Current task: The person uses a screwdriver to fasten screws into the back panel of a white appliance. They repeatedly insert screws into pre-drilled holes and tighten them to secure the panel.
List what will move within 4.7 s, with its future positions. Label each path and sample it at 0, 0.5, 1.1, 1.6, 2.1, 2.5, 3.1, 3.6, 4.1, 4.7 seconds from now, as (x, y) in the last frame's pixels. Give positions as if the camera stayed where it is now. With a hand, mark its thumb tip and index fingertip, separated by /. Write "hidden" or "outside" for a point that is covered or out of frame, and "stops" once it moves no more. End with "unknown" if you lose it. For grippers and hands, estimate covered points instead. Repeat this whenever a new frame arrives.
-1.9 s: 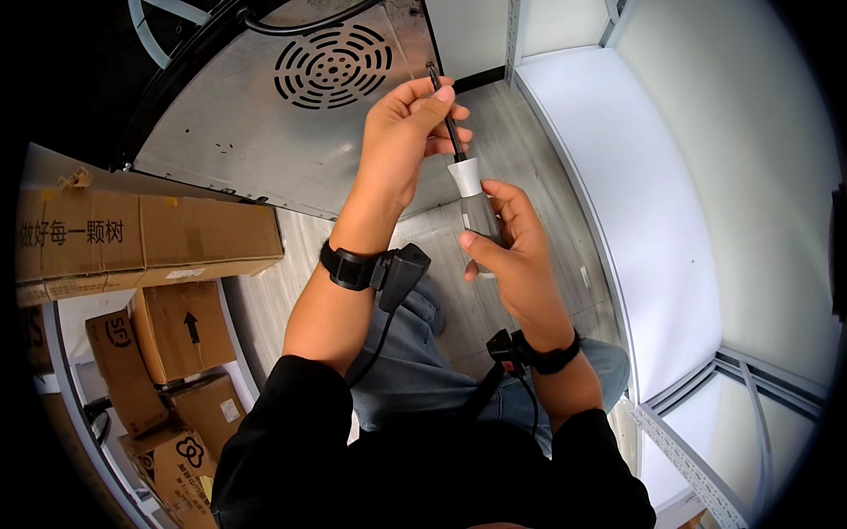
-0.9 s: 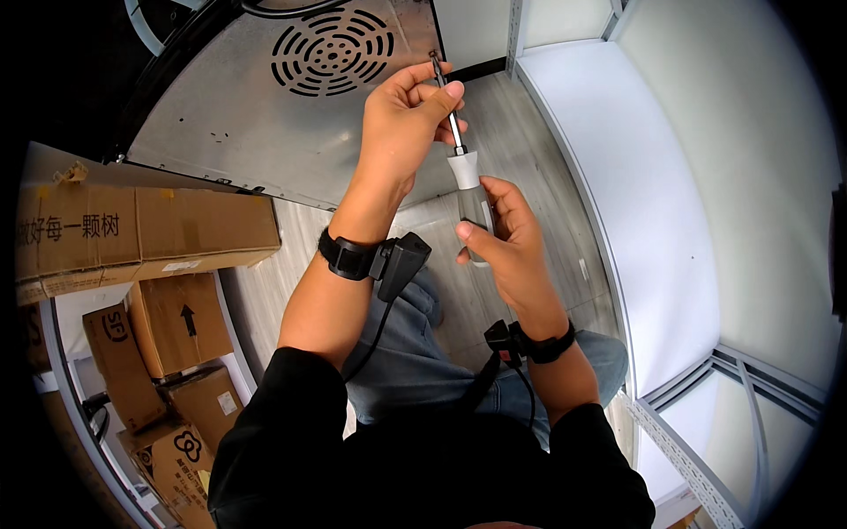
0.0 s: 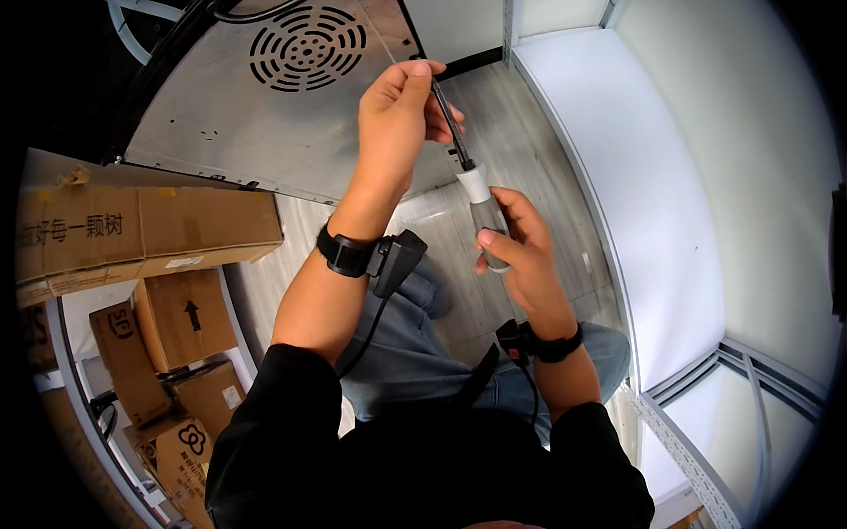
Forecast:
gray and white screwdriver: (474, 185) (596, 240) (637, 312) (618, 315) (642, 276) (607, 213) (574, 211) (567, 200) stops
small metal screw: (429, 71) (722, 240) (705, 260) (696, 250) (707, 285) stops
left hand: (424, 65)/(444, 72) (600, 140)/(606, 140) (682, 243)/(679, 240) (679, 238)/(679, 235) (665, 213)/(661, 222) (600, 141)/(607, 144) (561, 132)/(573, 128) (552, 121)/(562, 114) (554, 120)/(562, 115) (565, 127)/(566, 120)
right hand: (480, 235)/(481, 194) (592, 274)/(592, 246) (626, 326)/(628, 318) (605, 324)/(610, 319) (632, 292)/(633, 283) (610, 244)/(605, 220) (581, 252)/(582, 220) (577, 240)/(574, 209) (584, 235)/(575, 206) (565, 244)/(581, 208)

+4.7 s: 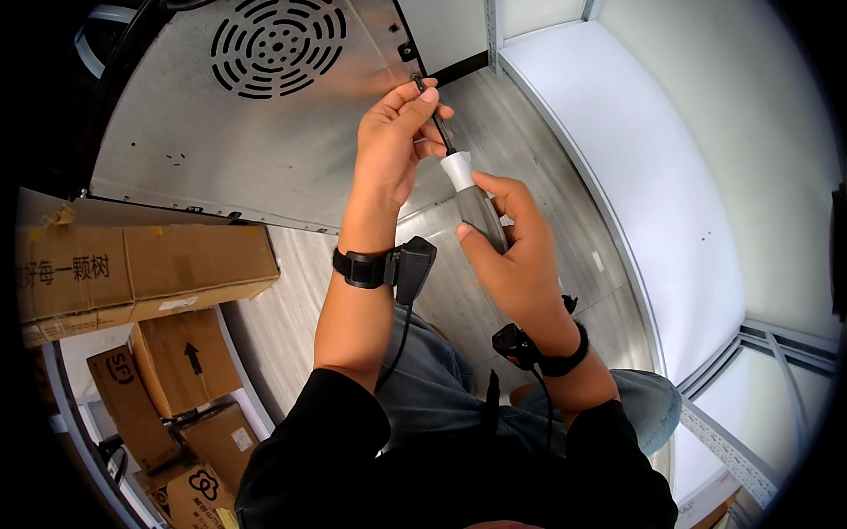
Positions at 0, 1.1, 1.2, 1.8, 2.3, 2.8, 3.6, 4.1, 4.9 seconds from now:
gray and white screwdriver: (458, 171) (464, 175) (462, 178) (456, 178) (457, 180) (465, 187) (724, 254) (693, 289) (698, 254)
small metal screw: (414, 75) (427, 80) (431, 80) (435, 80) (427, 81) (428, 92) (724, 204) (703, 252) (728, 329)
left hand: (429, 91)/(437, 85) (441, 102)/(440, 88) (439, 102)/(441, 88) (433, 102)/(436, 89) (436, 101)/(435, 91) (422, 92)/(433, 91) (689, 175)/(689, 175) (689, 245)/(686, 242) (677, 201)/(677, 205)
right hand: (464, 232)/(478, 181) (479, 221)/(468, 189) (482, 221)/(471, 189) (478, 218)/(462, 192) (470, 217)/(463, 189) (483, 219)/(473, 194) (740, 272)/(726, 265) (696, 306)/(688, 297) (707, 273)/(696, 264)

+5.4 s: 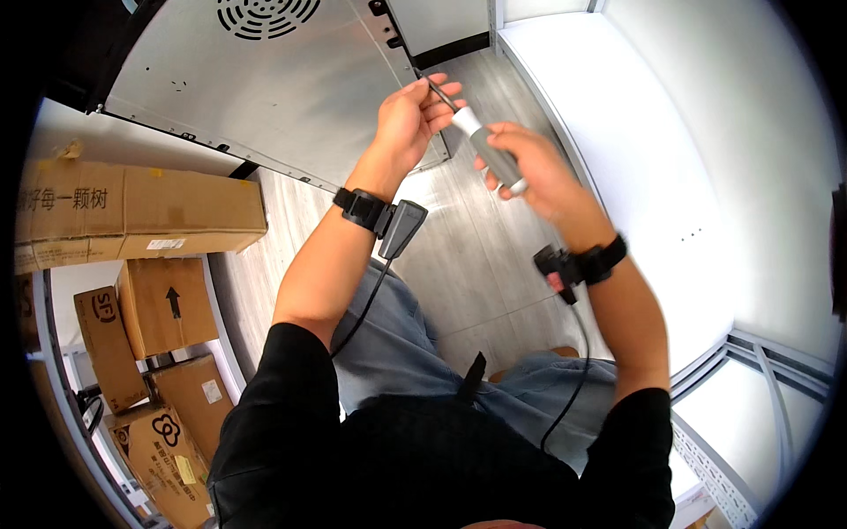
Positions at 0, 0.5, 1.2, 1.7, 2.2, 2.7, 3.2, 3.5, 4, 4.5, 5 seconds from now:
gray and white screwdriver: (467, 123) (432, 135) (431, 134) (432, 135) (436, 136) (435, 139) (444, 136) (447, 138) (451, 137) (457, 137) (479, 145)
small metal screw: (416, 71) (416, 71) (407, 67) (410, 66) (416, 65) (418, 65) (422, 65) (429, 65) (431, 66) (438, 67) (463, 70)
left hand: (421, 81)/(445, 80) (406, 78)/(417, 72) (407, 72)/(417, 76) (415, 72)/(419, 74) (428, 73)/(429, 78) (429, 73)/(432, 75) (437, 75)/(436, 77) (442, 73)/(442, 75) (440, 75)/(444, 75) (449, 76)/(449, 77) (457, 69)/(460, 75)
right hand: (493, 137)/(480, 136) (451, 150)/(438, 145) (446, 151)/(437, 146) (439, 160)/(429, 151) (428, 180)/(434, 162) (446, 171)/(434, 166) (448, 167)/(442, 160) (446, 170)/(448, 157) (470, 158)/(450, 155) (465, 163)/(459, 151) (493, 170)/(480, 158)

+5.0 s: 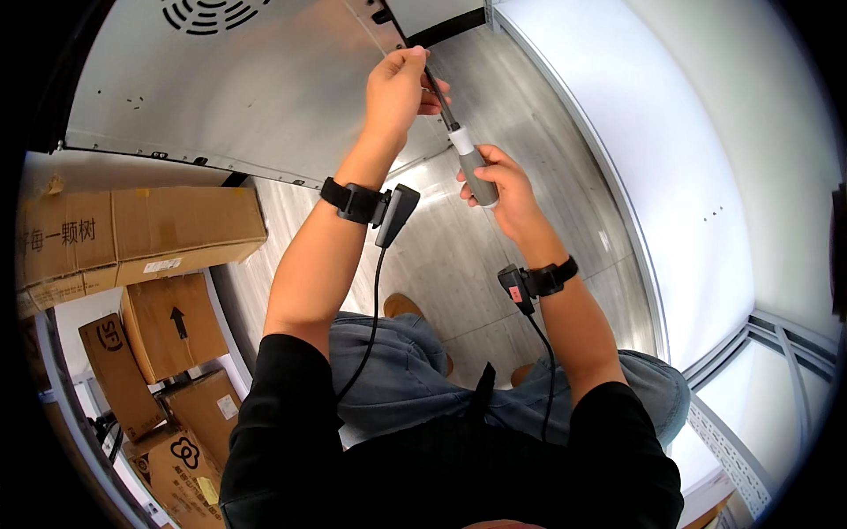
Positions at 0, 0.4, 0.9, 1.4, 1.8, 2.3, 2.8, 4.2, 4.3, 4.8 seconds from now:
gray and white screwdriver: (461, 139) (533, 155) (582, 171) (611, 217) (607, 227) (546, 163) (456, 179) (447, 161) stops
small metal screw: (421, 52) (507, 77) (585, 106) (614, 138) (624, 147) (680, 189) stops
small metal screw: hidden hidden hidden hidden hidden hidden (408, 130) (413, 110) (415, 110) (421, 108)
left hand: (423, 52)/(430, 58) (490, 70)/(501, 74) (577, 99)/(581, 103) (611, 139)/(610, 139) (622, 147)/(622, 144) (537, 102)/(544, 110) (422, 133)/(433, 134) (416, 116)/(426, 113) (425, 114)/(428, 114) (431, 115)/(432, 113)
right hand: (480, 167)/(465, 153) (555, 177)/(529, 169) (589, 189)/(580, 182) (609, 230)/(604, 224) (604, 240)/(599, 234) (548, 179)/(542, 175) (471, 190)/(461, 191) (460, 175)/(453, 173) (454, 181)/(454, 173) (453, 186)/(450, 183)

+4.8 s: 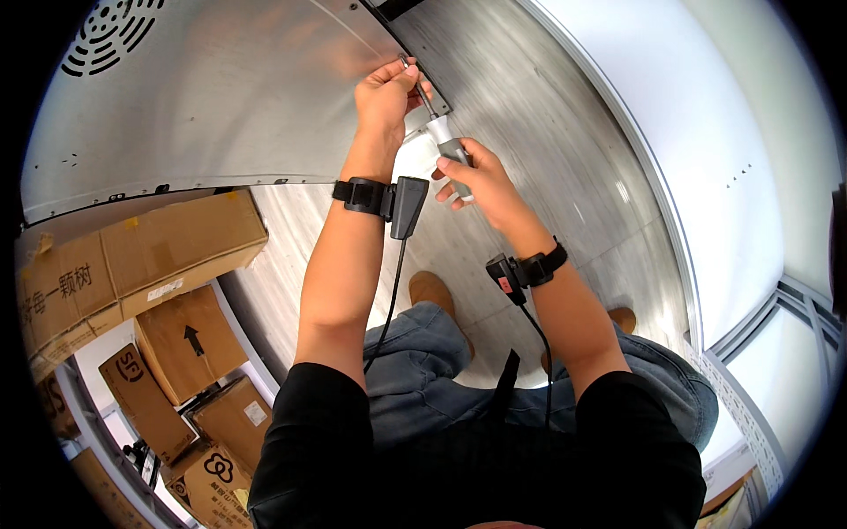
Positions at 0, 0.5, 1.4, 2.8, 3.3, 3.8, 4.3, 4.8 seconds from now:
gray and white screwdriver: (439, 130) (444, 127) (448, 130) (464, 137) (588, 153) (671, 243) (652, 255) (601, 186)
small metal screw: (402, 58) (404, 55) (406, 55) (423, 63) (578, 79) (725, 172) (716, 191) (707, 205)
left hand: (413, 67)/(416, 64) (423, 67)/(420, 66) (424, 67)/(420, 66) (423, 65)/(431, 64) (573, 69)/(584, 77) (716, 164)/(714, 165) (709, 186)/(711, 183) (616, 102)/(621, 110)
right hand: (441, 164)/(441, 157) (445, 172)/(455, 153) (448, 169)/(455, 155) (487, 160)/(475, 151) (601, 179)/(584, 169) (668, 268)/(657, 249) (646, 278)/(637, 259) (605, 211)/(591, 198)

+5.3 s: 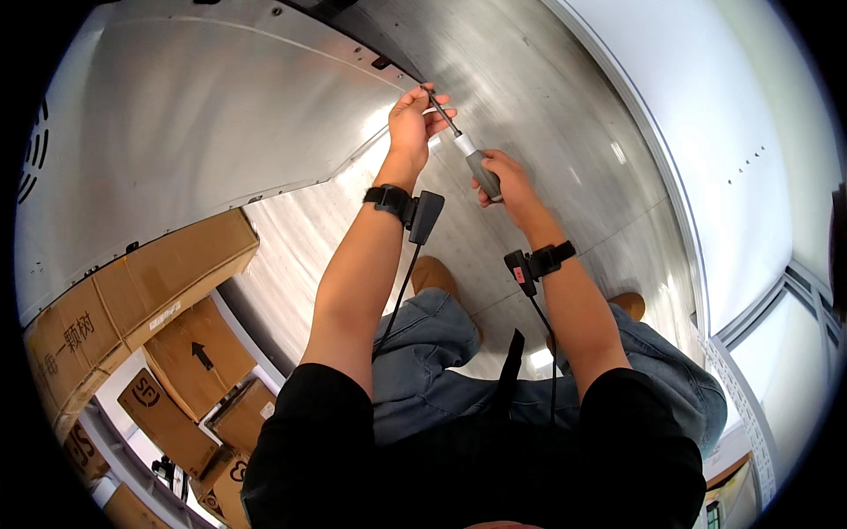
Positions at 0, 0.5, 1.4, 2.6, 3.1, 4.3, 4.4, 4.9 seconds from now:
gray and white screwdriver: (464, 144) (440, 140) (437, 136) (443, 137) (444, 137) (442, 138) (444, 141) (533, 143)
small metal screw: (401, 78) (401, 78) (395, 76) (404, 74) (401, 77) (404, 76) (404, 78) (507, 69)
left hand: (421, 93)/(435, 86) (395, 86)/(407, 79) (414, 82)/(411, 83) (416, 85)/(415, 78) (416, 85)/(415, 80) (400, 78)/(413, 78) (402, 78)/(414, 78) (508, 64)/(517, 65)
right hand: (488, 159)/(475, 158) (465, 155)/(451, 154) (440, 166)/(451, 158) (460, 157)/(452, 156) (453, 164)/(455, 154) (451, 173)/(454, 157) (451, 174)/(456, 158) (542, 164)/(533, 161)

